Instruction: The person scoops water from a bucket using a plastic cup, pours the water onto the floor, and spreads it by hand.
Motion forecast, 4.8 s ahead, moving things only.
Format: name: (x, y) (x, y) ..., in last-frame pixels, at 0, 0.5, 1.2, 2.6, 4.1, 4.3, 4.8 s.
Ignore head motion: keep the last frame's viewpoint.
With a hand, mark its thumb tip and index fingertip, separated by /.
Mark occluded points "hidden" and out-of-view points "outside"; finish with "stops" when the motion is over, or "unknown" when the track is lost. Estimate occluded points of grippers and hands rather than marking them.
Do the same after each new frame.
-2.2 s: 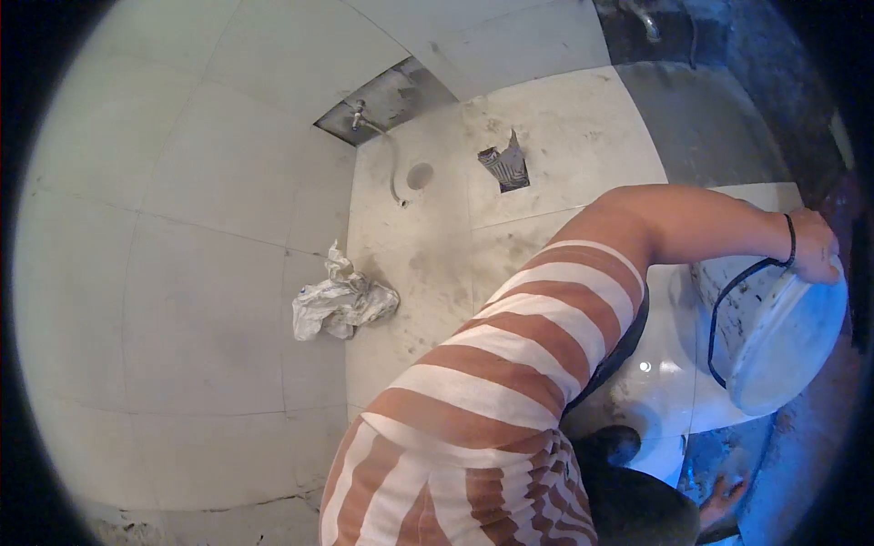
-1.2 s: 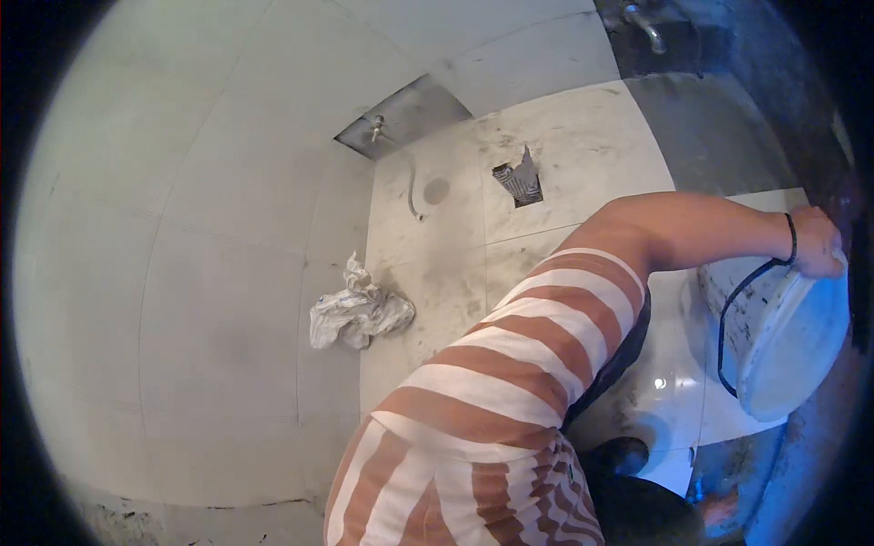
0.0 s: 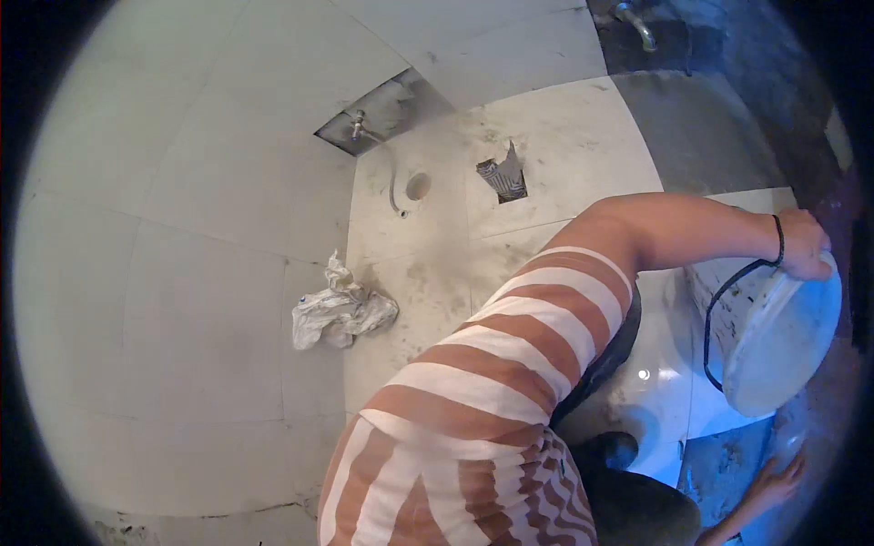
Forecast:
clear plastic cup: (788, 437) (790, 425) (794, 404) (759, 451) (706, 467) (693, 452) (776, 435)
left hand: (823, 274)/(814, 259) (823, 279)/(815, 258) (821, 283)/(814, 266) (830, 285)/(825, 271) (827, 298)/(826, 283) (823, 287)/(824, 269) (827, 275)/(823, 262)
right hand: (785, 458)/(808, 444) (696, 478)/(717, 461) (796, 419)/(821, 387) (744, 471)/(775, 456) (702, 478)/(718, 465) (686, 468)/(699, 454) (766, 456)/(795, 432)

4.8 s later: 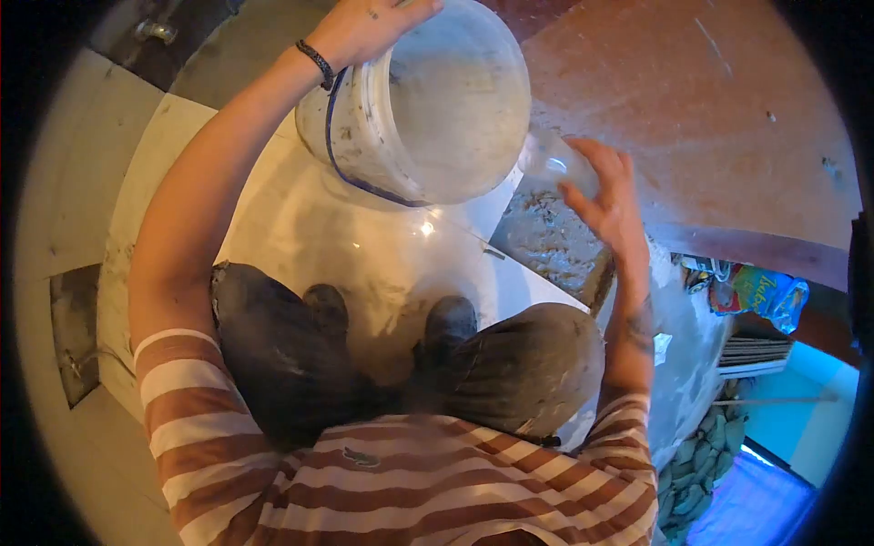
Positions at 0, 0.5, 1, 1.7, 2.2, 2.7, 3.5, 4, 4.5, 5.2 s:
white plastic bucket: (421, 102) (432, 100) (435, 104) (436, 107) (445, 107) (442, 108) (435, 106) (441, 109) (435, 107) (447, 112)
clear plastic cup: (557, 164) (571, 133) (525, 233) (523, 132) (565, 192) (510, 240) (518, 91) (542, 228) (553, 217) (563, 109)
left hand: (442, 4)/(432, 2) outside outside (459, 11)/(452, 3) (466, 5)/(450, 1) (448, 3)/(435, 4) (454, 14)/(447, 4) (450, 1)/(439, 4) (452, 7)/(444, 5) (457, 11)/(451, 5)
right hand: (570, 186)/(575, 140) (584, 156)/(595, 115) (538, 244)/(534, 222) (549, 156)/(545, 112) (571, 212)/(582, 177) (524, 250)/(519, 228) (551, 105)/(534, 70) (553, 241)/(554, 216) (550, 240)/(565, 207) (586, 131)/(583, 81)

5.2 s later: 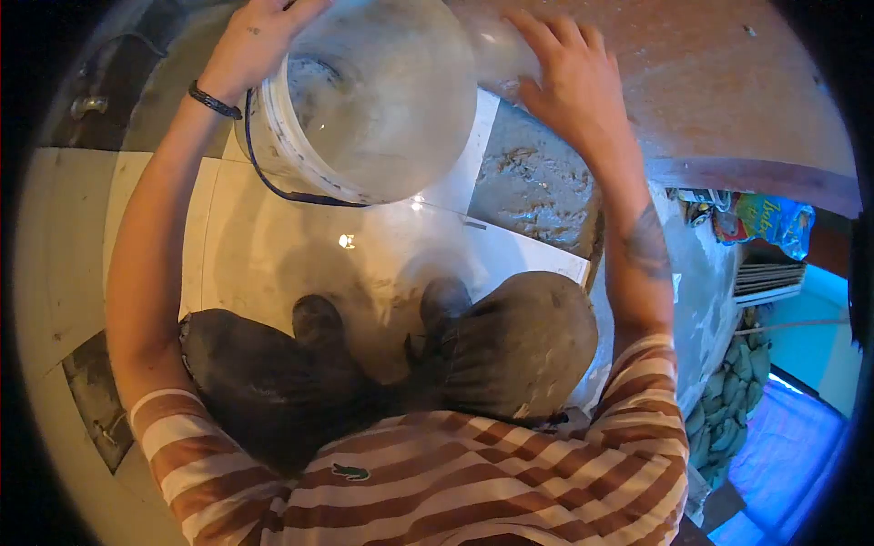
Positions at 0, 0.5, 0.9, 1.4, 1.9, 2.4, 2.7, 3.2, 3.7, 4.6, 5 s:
clear plastic cup: (500, 57) (501, 201) (514, 185) (429, 71) (526, 187) (508, 195) (504, 124) (522, 110) (494, 209) (423, 60) (523, 179)
right hand: (533, 76)/(515, 21) (521, 206)/(511, 186) (523, 208)/(525, 172) (485, 70)/(440, 33) (541, 197)/(533, 172) (522, 217)/(518, 184) (535, 145)/(503, 87) (557, 121)/(529, 73) (518, 211)/(502, 192) (449, 55)/(421, 20) (541, 190)/(532, 158)

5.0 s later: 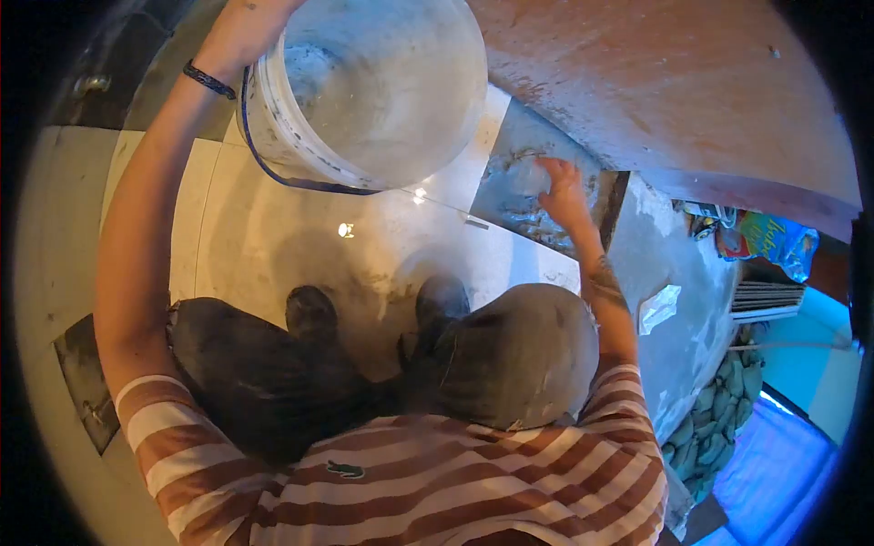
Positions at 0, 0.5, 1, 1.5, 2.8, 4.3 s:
white plastic bucket: (363, 85) (362, 95) (330, 95) (371, 80) (359, 90) (348, 103)
clear plastic cup: (530, 179) (493, 209) (456, 96) (540, 135) (429, 70) (446, 77)
right hand: (547, 191)/(540, 158) (512, 222)/(505, 195) (507, 102)/(468, 57) (561, 151)/(560, 118) (484, 72)/(440, 36) (500, 77)/(446, 21)

